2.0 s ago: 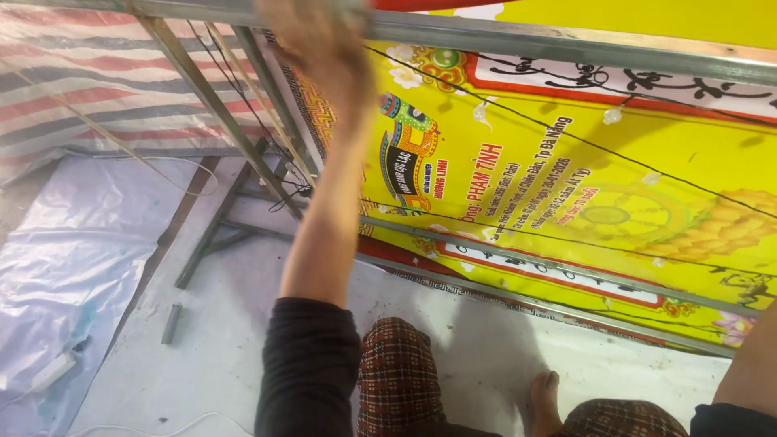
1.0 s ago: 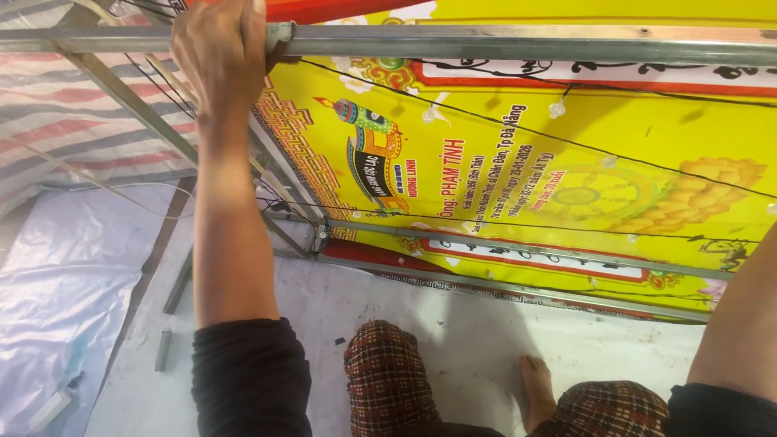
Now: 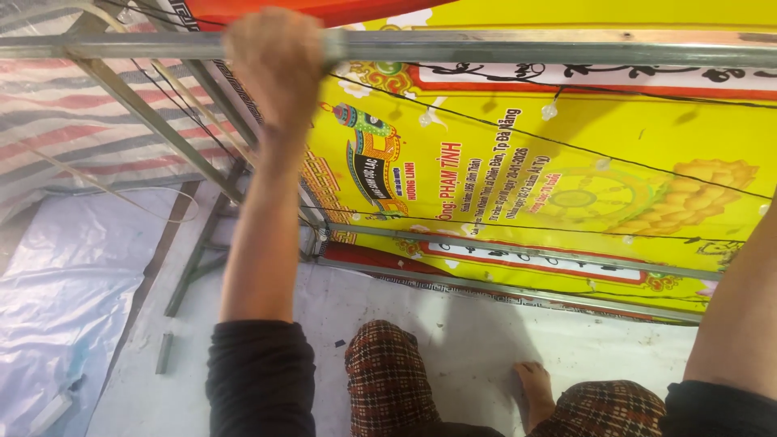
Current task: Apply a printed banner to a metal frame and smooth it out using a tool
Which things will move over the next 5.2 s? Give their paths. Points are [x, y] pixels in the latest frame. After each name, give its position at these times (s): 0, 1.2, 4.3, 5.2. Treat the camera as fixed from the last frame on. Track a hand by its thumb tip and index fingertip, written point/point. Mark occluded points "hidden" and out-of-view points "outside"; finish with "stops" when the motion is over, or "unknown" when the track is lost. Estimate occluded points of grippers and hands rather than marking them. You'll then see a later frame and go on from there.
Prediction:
brown sandpaper sheet: [323, 49] [633, 64] [601, 279] [612, 286]
left hand: [305, 26]/[306, 35] [439, 29]/[408, 35] unknown
right hand: [536, 356]/[532, 348] [572, 104]/[625, 46] [601, 288]/[592, 277] [605, 279]/[617, 289]

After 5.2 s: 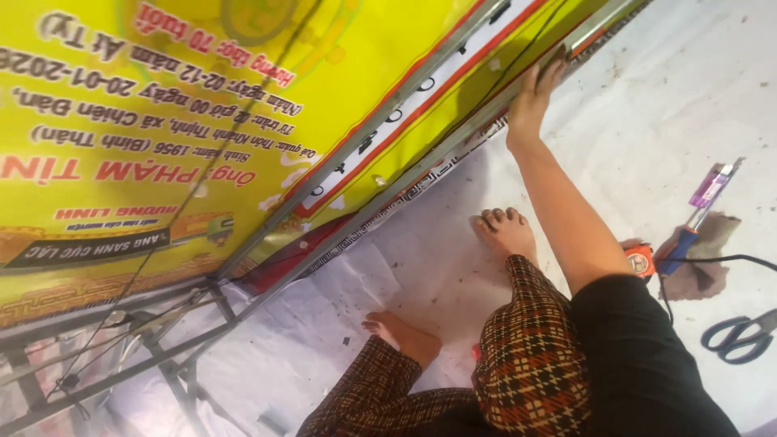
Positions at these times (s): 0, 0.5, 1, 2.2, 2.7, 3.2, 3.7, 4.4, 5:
brown sandpaper sheet: [549, 66] [619, 73] [693, 41] hidden hidden hidden hidden hidden hidden
right hand: [532, 68]/[560, 60] [647, 55]/[636, 57] [770, 49]/[741, 12] unknown

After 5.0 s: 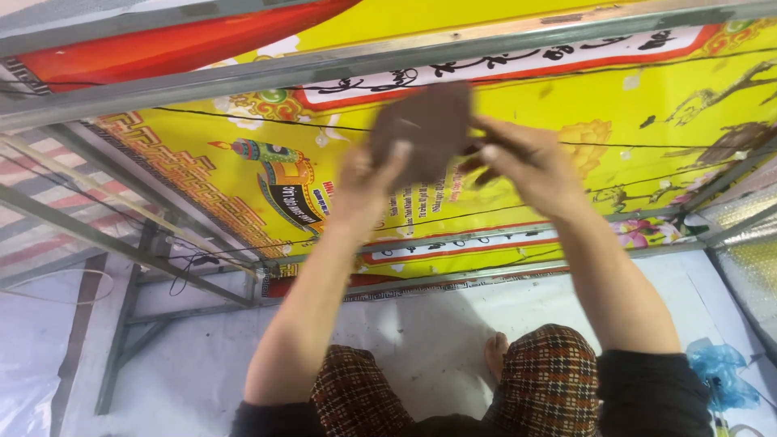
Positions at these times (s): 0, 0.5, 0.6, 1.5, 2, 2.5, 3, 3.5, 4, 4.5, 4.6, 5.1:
brown sandpaper sheet: [422, 129] [241, 78] [243, 79] [14, 127] [172, 167] [311, 201] [493, 313] [534, 328] [737, 211] outside outside outside
left hand: [407, 129]/[410, 144] [241, 93]/[232, 53] [257, 94]/[236, 56] [38, 146]/[8, 106] unknown
right hand: [481, 155]/[469, 122] [595, 28]/[596, 1] [596, 29]/outside [606, 48]/[607, 15] [603, 58]/[616, 3] [491, 183]/[488, 147] [517, 293]/[507, 288] [554, 311]/[546, 304] [759, 213]/[744, 204] outside outside outside

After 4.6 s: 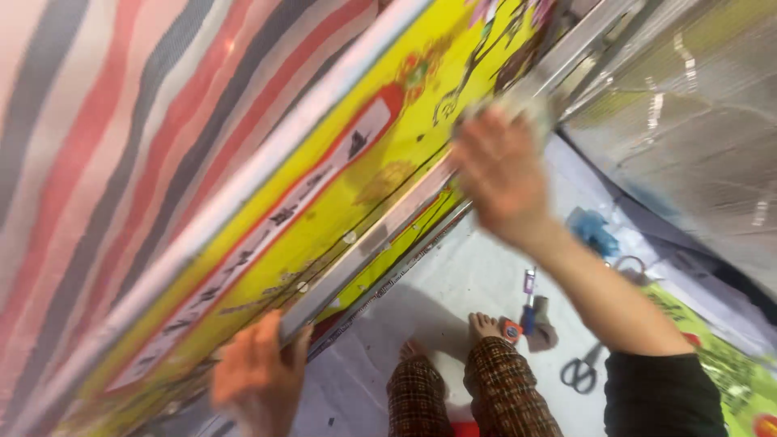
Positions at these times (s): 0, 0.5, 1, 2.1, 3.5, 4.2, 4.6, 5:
brown sandpaper sheet: [516, 119] [477, 166] [594, 41] outside outside outside outside outside
left hand: [311, 325]/[274, 311] [310, 341]/[288, 321] [290, 322]/[299, 349] [272, 321]/[285, 339] [268, 320]/[276, 331] [266, 316]/[276, 323] [264, 321]/[272, 326] [264, 322]/[271, 328]
right hand: [478, 167]/[469, 144] [422, 232]/[406, 177] [548, 62]/[614, 8] outside outside outside outside outside

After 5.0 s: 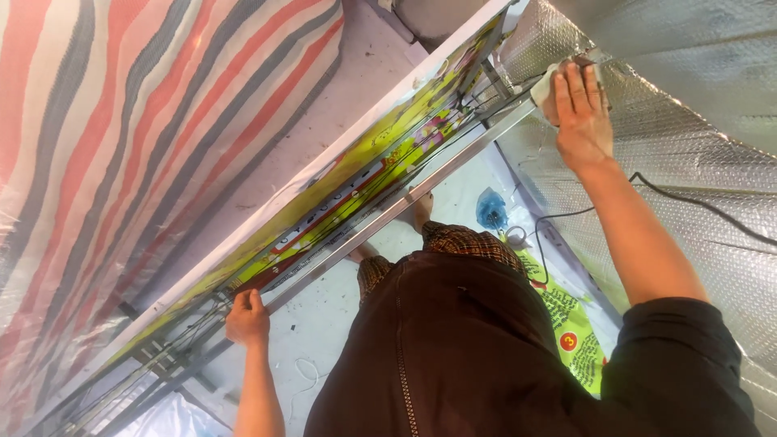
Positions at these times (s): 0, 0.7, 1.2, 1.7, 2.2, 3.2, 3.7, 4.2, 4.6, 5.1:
brown sandpaper sheet: [563, 89] [551, 100] [504, 135] [479, 153] [406, 203] [328, 270] [377, 234] [463, 171] [542, 104] [558, 96]
left hand: [251, 291]/[254, 292] [249, 294]/[254, 294] [252, 291]/[251, 293] [251, 295]/[250, 292] [263, 313]/[261, 305] [278, 306]/[270, 293] [277, 305]/[269, 296] [284, 309]/[260, 289] [319, 281]/[307, 269] [314, 284]/[305, 273]
right hand: [581, 129]/[562, 70] [572, 139]/[538, 83] [508, 145]/[493, 117] [481, 191]/[449, 146] [415, 216]/[387, 194] [344, 269]/[322, 259] [387, 247]/[366, 215] [471, 210]/[441, 158] [548, 154]/[515, 89] [569, 105]/[566, 70]

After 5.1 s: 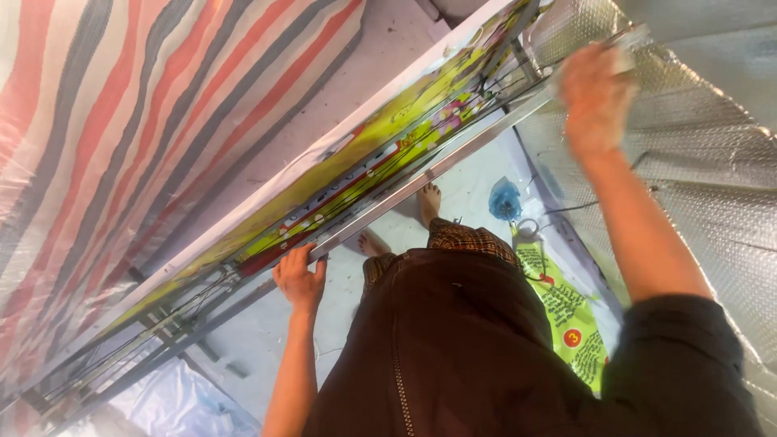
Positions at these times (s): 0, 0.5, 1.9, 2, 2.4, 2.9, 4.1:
brown sandpaper sheet: [592, 73] [612, 55] [592, 78] [509, 131] [413, 205] [305, 278] [191, 346]
left hand: [322, 257]/[314, 245] [324, 254]/[314, 245] [328, 256]/[318, 246] [331, 253]/[318, 245] [271, 282]/[249, 270] [220, 325]/[212, 317] [144, 379]/[135, 355]
right hand: [603, 83]/[605, 45] [622, 108]/[606, 41] [598, 125]/[574, 64] [524, 147]/[489, 115] [433, 215]/[406, 192] [327, 279]/[292, 266] [207, 343]/[186, 329]

